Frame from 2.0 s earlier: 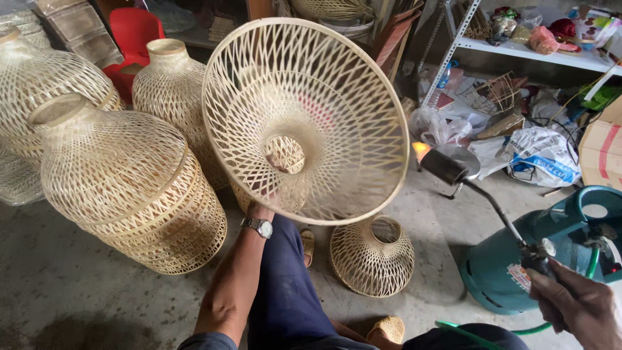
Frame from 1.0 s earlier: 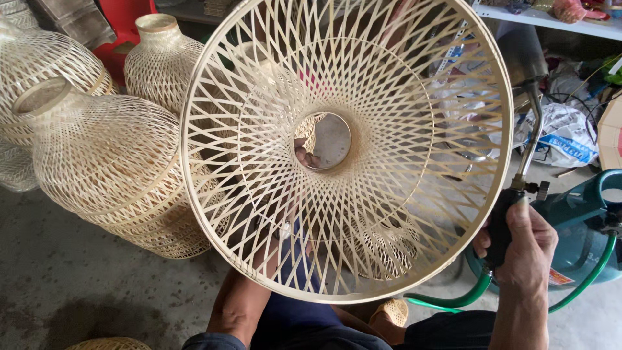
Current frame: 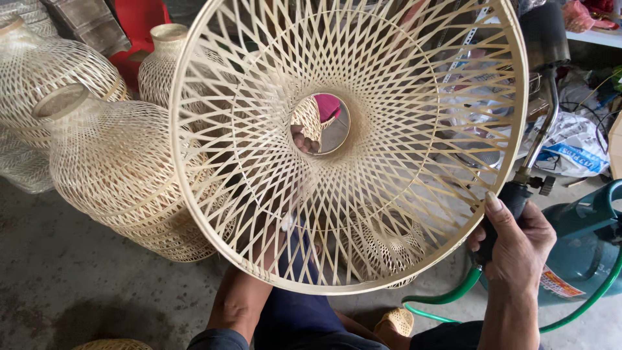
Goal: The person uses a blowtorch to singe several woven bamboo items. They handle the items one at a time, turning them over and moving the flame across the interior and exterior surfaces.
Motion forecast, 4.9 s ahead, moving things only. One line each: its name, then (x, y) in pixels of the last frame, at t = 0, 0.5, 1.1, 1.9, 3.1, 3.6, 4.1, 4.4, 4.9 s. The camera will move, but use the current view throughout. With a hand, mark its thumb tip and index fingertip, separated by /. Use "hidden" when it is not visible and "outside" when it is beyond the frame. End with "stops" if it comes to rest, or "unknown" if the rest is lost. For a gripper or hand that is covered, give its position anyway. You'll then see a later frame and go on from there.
gas blowtorch with green hose: (531, 160) (521, 162) (513, 168) (532, 227) (510, 267) (482, 235) (470, 237) (467, 235) (437, 229)
woven bamboo lampshade: (338, 122) (344, 129) (344, 133) (372, 140) (404, 131) (404, 119) (421, 124) stops
woven bamboo lampshade: (386, 248) (386, 248) (386, 248) (386, 248) (386, 248) (386, 248) (370, 239) (378, 233) (384, 151)
left hand: (281, 146)/(291, 142) (291, 143)/(300, 140) (296, 141)/(303, 140) (290, 131)/(292, 128) (375, 138)/(371, 138) (394, 216)/(396, 202) (365, 250)/(365, 248) (367, 230)/(369, 230) (363, 170)/(361, 170)
right hand: (491, 200)/(489, 201) (487, 190)/(482, 196) (483, 194)/(480, 201) (505, 246)/(503, 251) (487, 283)/(480, 288) (464, 253)/(457, 261) (456, 251)/(451, 260) (457, 249)/(450, 259) (435, 253)/(435, 256)

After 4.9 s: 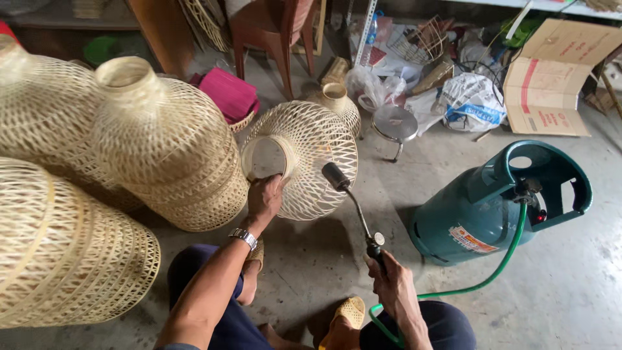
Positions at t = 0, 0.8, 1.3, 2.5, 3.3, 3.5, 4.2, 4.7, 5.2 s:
gas blowtorch with green hose: (367, 233) (376, 236) (405, 237) (402, 194) (435, 209) (427, 212) (386, 218) (413, 210) (417, 208)
woven bamboo lampshade: (297, 160) (280, 163) (304, 206) (337, 245) (309, 169) (282, 141) (267, 144) (243, 146) (234, 127)
left hand: (284, 181)/(282, 180) (270, 194)/(274, 187) (292, 209)/(291, 213) (285, 231)/(269, 212) (217, 189)/(225, 190) (198, 168)/(210, 179) (183, 157)/(195, 171) (135, 156)/(143, 156) (131, 168)/(146, 168)
right hand: (368, 261)/(370, 262) (382, 278)/(386, 258) (415, 271)/(416, 275) (390, 231)/(397, 236) (429, 244)/(423, 248) (435, 258)/(431, 271) (400, 260)/(408, 237) (441, 255)/(443, 229) (444, 254)/(437, 236)

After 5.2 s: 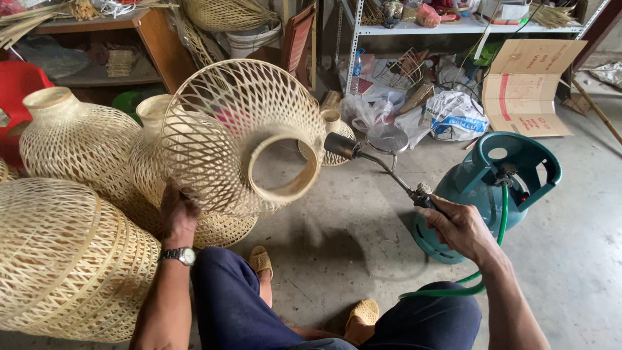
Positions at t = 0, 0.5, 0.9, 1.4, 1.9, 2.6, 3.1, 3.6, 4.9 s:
gas blowtorch with green hose: (398, 181) (373, 205) (354, 206) (349, 199) (394, 160) (335, 89) (311, 91) (361, 118) (354, 220)
woven bamboo lampshade: (248, 138) (243, 122) (242, 121) (248, 125) (243, 133) (251, 154) (297, 196) (262, 144) (198, 100)
left hand: (168, 180)/(180, 179) (178, 173)/(189, 176) (176, 164)/(187, 161) (181, 161)/(191, 158) (160, 173)/(170, 176) (169, 214)/(181, 207) (260, 207)/(225, 170) (232, 158)/(226, 168) (125, 134)/(133, 148)
right hand: (423, 212)/(419, 203) (394, 231)/(395, 211) (372, 237)/(373, 220) (369, 232)/(372, 210) (391, 191)/(396, 206) (331, 119)/(332, 128) (307, 133)/(317, 129) (363, 152)/(367, 165) (371, 251)/(370, 267)

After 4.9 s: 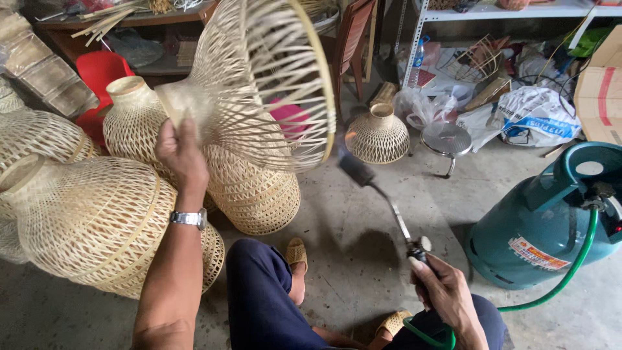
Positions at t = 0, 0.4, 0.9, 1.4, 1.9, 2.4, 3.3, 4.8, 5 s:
gas blowtorch with green hose: (401, 226) (446, 228) (465, 214) (446, 205) (444, 200) (433, 199) (420, 202) (443, 228) (423, 227)
woven bamboo lampshade: (255, 89) (250, 104) (299, 119) (348, 202) (380, 114) (375, 119) stops
woven bamboo lampshade: (243, 146) (243, 146) (243, 146) (243, 146) (243, 146) (243, 146) (240, 133) (363, 224) (371, 211)
left hand: (189, 119)/(195, 133) (187, 140)/(201, 138) (246, 145)/(247, 139) (339, 191)/(339, 190) (377, 118)/(386, 94) (303, 213)/(300, 203) (233, 121)/(225, 114) (356, 241)/(364, 231) (350, 232)/(350, 218)
right hand: (416, 262)/(413, 279) (451, 260)/(439, 275) (463, 239)/(452, 247) (444, 221)/(435, 234) (439, 218)/(431, 232) (429, 217)/(425, 231) (419, 224)/(419, 235) (442, 245)/(440, 259) (428, 241)/(432, 254)

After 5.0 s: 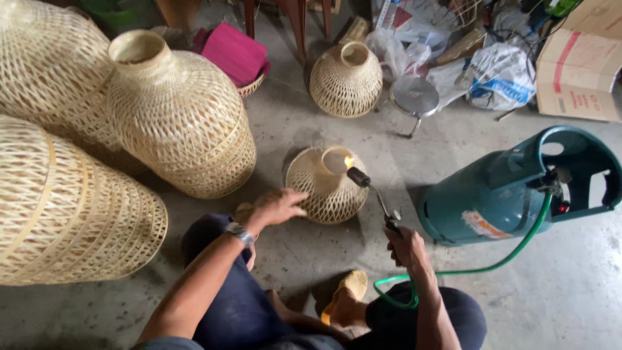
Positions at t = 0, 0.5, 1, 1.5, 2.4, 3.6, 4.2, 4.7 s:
gas blowtorch with green hose: (384, 211) (364, 178) (365, 178) (369, 191) (386, 172) (374, 181) (408, 157) (406, 221)
woven bamboo lampshade: (328, 183) (328, 183) (328, 183) (328, 183) (323, 175) (308, 182) (314, 157) (306, 137)
left hand: (303, 214)/(305, 197) (278, 190)/(273, 178) (289, 195)/(283, 183) (298, 195)/(290, 190) (320, 168)/(305, 166) (314, 172)/(307, 174) (297, 157)/(291, 162) (278, 160)/(281, 162)
right hand: (388, 228)/(390, 240) (363, 192)/(370, 202) (363, 192)/(374, 202) (376, 202)/(383, 212) (391, 184)/(396, 198) (381, 192)/(387, 203) (408, 180)/(407, 193) (397, 254)/(393, 262)

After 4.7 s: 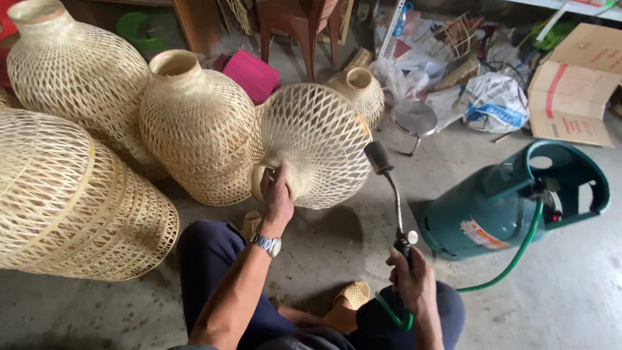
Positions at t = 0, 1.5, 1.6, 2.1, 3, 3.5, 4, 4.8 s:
gas blowtorch with green hose: (399, 222) (380, 236) (389, 235) (368, 238) (364, 237) (382, 232) (356, 242) (372, 234)
woven bamboo lampshade: (307, 149) (279, 120) (281, 122) (278, 131) (280, 132) (278, 138) stops
left hand: (282, 169)/(284, 171) (247, 146)/(241, 133) (249, 145)/(250, 137) (250, 150)/(251, 140) (256, 162)/(252, 149) (249, 159)/(253, 147) (248, 163)/(250, 152) (239, 164)/(244, 156)
right hand: (392, 252)/(389, 260) (383, 267)/(385, 279) (384, 267)/(385, 279) (376, 266)/(378, 281) (374, 267)/(376, 279) (379, 264)/(381, 281) (367, 269)/(370, 279) (375, 266)/(378, 276)

